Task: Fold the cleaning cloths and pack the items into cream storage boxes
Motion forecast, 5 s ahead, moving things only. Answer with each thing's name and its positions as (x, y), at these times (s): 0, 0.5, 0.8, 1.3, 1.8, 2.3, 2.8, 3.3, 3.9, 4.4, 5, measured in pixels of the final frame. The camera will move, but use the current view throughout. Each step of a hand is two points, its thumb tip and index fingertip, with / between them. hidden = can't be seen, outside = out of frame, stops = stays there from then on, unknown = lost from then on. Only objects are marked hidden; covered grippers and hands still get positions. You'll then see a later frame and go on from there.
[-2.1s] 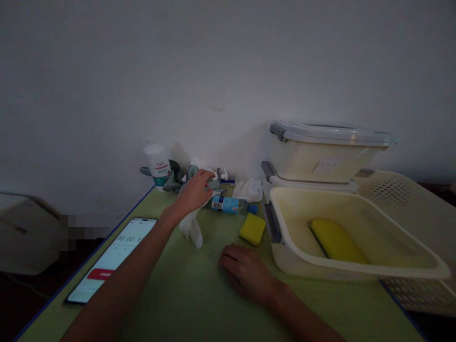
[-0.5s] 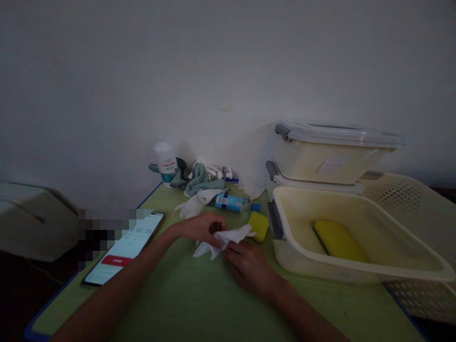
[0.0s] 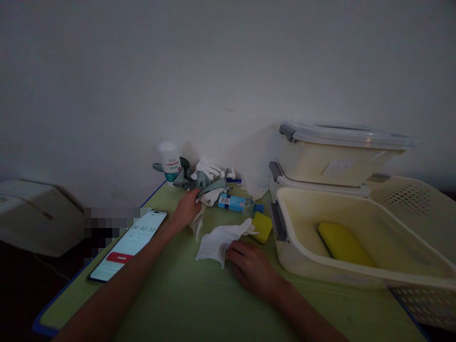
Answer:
white cotton glove: (221, 240) (221, 240) (221, 240) (221, 240) (219, 254) (225, 263) (221, 248) (220, 247) (220, 257) (214, 248) (214, 248)
translucent white rubber glove: (204, 202) (230, 174) (241, 202) (240, 193) (240, 193) (240, 193) (240, 193) (240, 193) (240, 193) (240, 193) (222, 157)
grey-green cleaning cloth: (207, 182) (233, 146) (257, 192) (257, 185) stops
left hand: (198, 202)/(202, 192) (211, 168)/(217, 158) (231, 190)/(240, 190) (230, 187)/(233, 187) (225, 245)/(235, 239) (222, 241)/(223, 235) (198, 216)/(200, 212) (213, 236)/(215, 235) (221, 237)/(226, 236) (236, 196)/(239, 183) (219, 156)/(208, 157)
right hand: (233, 262)/(225, 264) (233, 263)/(226, 263) (233, 263)/(226, 264) (235, 260)/(229, 261) (222, 280)/(220, 268) (234, 264)/(229, 265) (247, 249)/(236, 244) (237, 263)/(223, 260) (237, 261)/(228, 261) stops

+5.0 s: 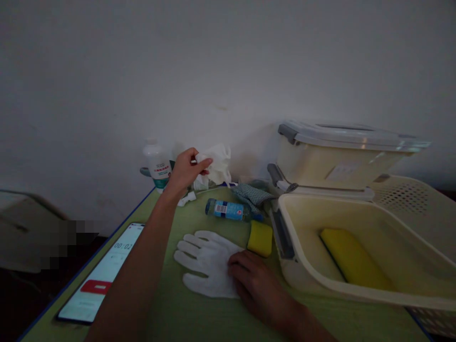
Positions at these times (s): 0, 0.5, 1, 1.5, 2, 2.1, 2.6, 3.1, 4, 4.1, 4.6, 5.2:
white cotton glove: (199, 173) (199, 173) (199, 173) (199, 173) (199, 173) (199, 173) (199, 173) (204, 176) (220, 158) (223, 160) (264, 222) (238, 281)
translucent white rubber glove: (216, 163) (226, 184) (227, 159) (239, 197) (247, 206) stops
left hand: (212, 160)/(201, 162) (220, 182)/(215, 187) (222, 169)/(235, 170) (231, 173)/(244, 171) (225, 184)/(231, 186) (219, 183)/(222, 186) (206, 184)/(209, 180) (201, 180)/(203, 176) (202, 152)/(208, 149) (204, 150)/(211, 151) (240, 197)/(241, 182) (225, 256)/(219, 241)
right hand: (237, 278)/(226, 279) (237, 279)/(226, 278) (237, 278)/(226, 278) (238, 279)/(226, 278) (237, 278)/(225, 279) (237, 279)/(226, 279) (237, 279)/(225, 279) (237, 277)/(225, 279) (237, 278)/(226, 278) (236, 278)/(225, 278) (237, 279)/(226, 278) (235, 293)/(212, 275)

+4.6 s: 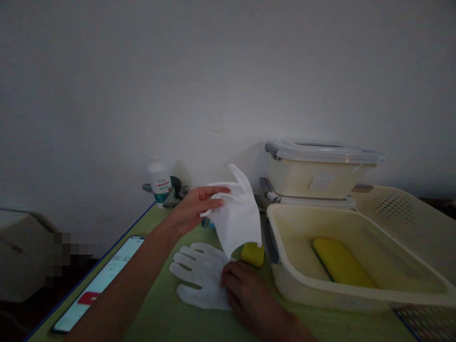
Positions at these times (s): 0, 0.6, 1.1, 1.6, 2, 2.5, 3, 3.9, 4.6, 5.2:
white cotton glove: (235, 215) (227, 282) (218, 278) (221, 306) (218, 302) (223, 291) (212, 275) (205, 314) (207, 328) (208, 329)
left hand: (228, 204)/(230, 193) (218, 264)/(213, 251) (206, 252)/(203, 244) (205, 289)/(205, 276) (205, 258)/(202, 245) (201, 254)/(208, 244) (195, 237)/(191, 247) (190, 260)/(183, 263) (190, 277)/(186, 280) (193, 266)/(187, 273)
right hand: (230, 290)/(220, 290) (226, 300)/(204, 282) (229, 279)/(235, 243) (246, 325)/(221, 272) (245, 320)/(220, 279) (257, 303)/(234, 242) (237, 266)/(251, 232) (235, 311)/(228, 284) (240, 324)/(237, 315) (241, 311)/(242, 322)

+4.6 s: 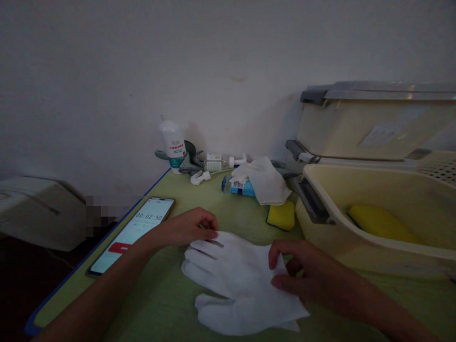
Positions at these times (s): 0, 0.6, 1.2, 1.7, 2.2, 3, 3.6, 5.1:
white cotton glove: (244, 281) (243, 282) (245, 282) (241, 279) (242, 283) (240, 275) (245, 266) (241, 251)
left hand: (218, 235)/(212, 238) (218, 226)/(212, 232) (218, 228)/(213, 230) (217, 227)/(213, 231) (215, 235)/(213, 233) (216, 224)/(215, 223) (222, 213)/(218, 217) (269, 297)/(266, 308)
right hand: (277, 280)/(272, 272) (275, 269)/(277, 279) (278, 254)/(273, 253) (276, 258)/(271, 261) (279, 265)/(276, 264) (278, 263)/(276, 264) (281, 247)/(281, 255) (291, 261)/(277, 251)

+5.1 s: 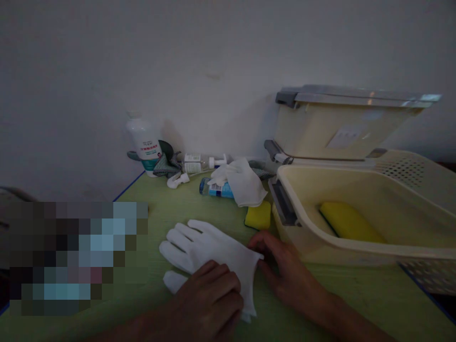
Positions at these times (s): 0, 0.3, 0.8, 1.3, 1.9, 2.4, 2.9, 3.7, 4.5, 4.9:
white cotton glove: (214, 258) (214, 259) (215, 259) (215, 258) (210, 256) (224, 259) (223, 267) (223, 267) (219, 269) (217, 269)
left hand: (240, 304)/(237, 315) (239, 313)/(236, 323) (237, 305)/(239, 317) (238, 302)/(238, 311) outside/(257, 269) (219, 283)/(234, 241) (245, 298)/(247, 243) (192, 234)/(191, 238) (184, 235)/(186, 233) (185, 236)/(180, 240)
right hand: (265, 262)/(251, 254) (270, 259)/(254, 250) (270, 265)/(252, 250) (270, 260)/(252, 252) (262, 258)/(246, 256) (262, 269)/(249, 269) (238, 274)/(228, 237) (235, 276)/(223, 242) (232, 276)/(218, 248) (233, 277)/(217, 249)

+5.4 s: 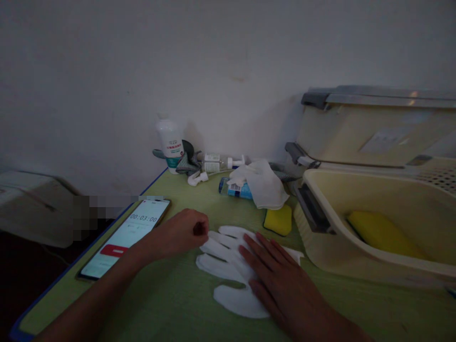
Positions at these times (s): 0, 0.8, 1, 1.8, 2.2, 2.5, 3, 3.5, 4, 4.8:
white cotton glove: (239, 268) (239, 268) (240, 267) (240, 267) (240, 267) (239, 266) (241, 267) (241, 264) (240, 259) (239, 258)
left hand: (205, 235)/(202, 240) (201, 242)/(201, 241) (202, 239)/(203, 241) (206, 248)/(203, 253) (202, 252)/(200, 255) (203, 252)/(201, 253) (202, 252)/(199, 253) (200, 246)/(197, 251) (221, 254)/(220, 263) (204, 273)/(205, 280)
right hand: (253, 278)/(238, 249) (252, 279)/(238, 250) (252, 277)/(239, 248) (252, 276)/(238, 248) (252, 277)/(239, 249) (253, 278)/(239, 249) (253, 277)/(239, 248) (254, 277)/(242, 251) (253, 279)/(242, 251) (253, 288)/(241, 251)

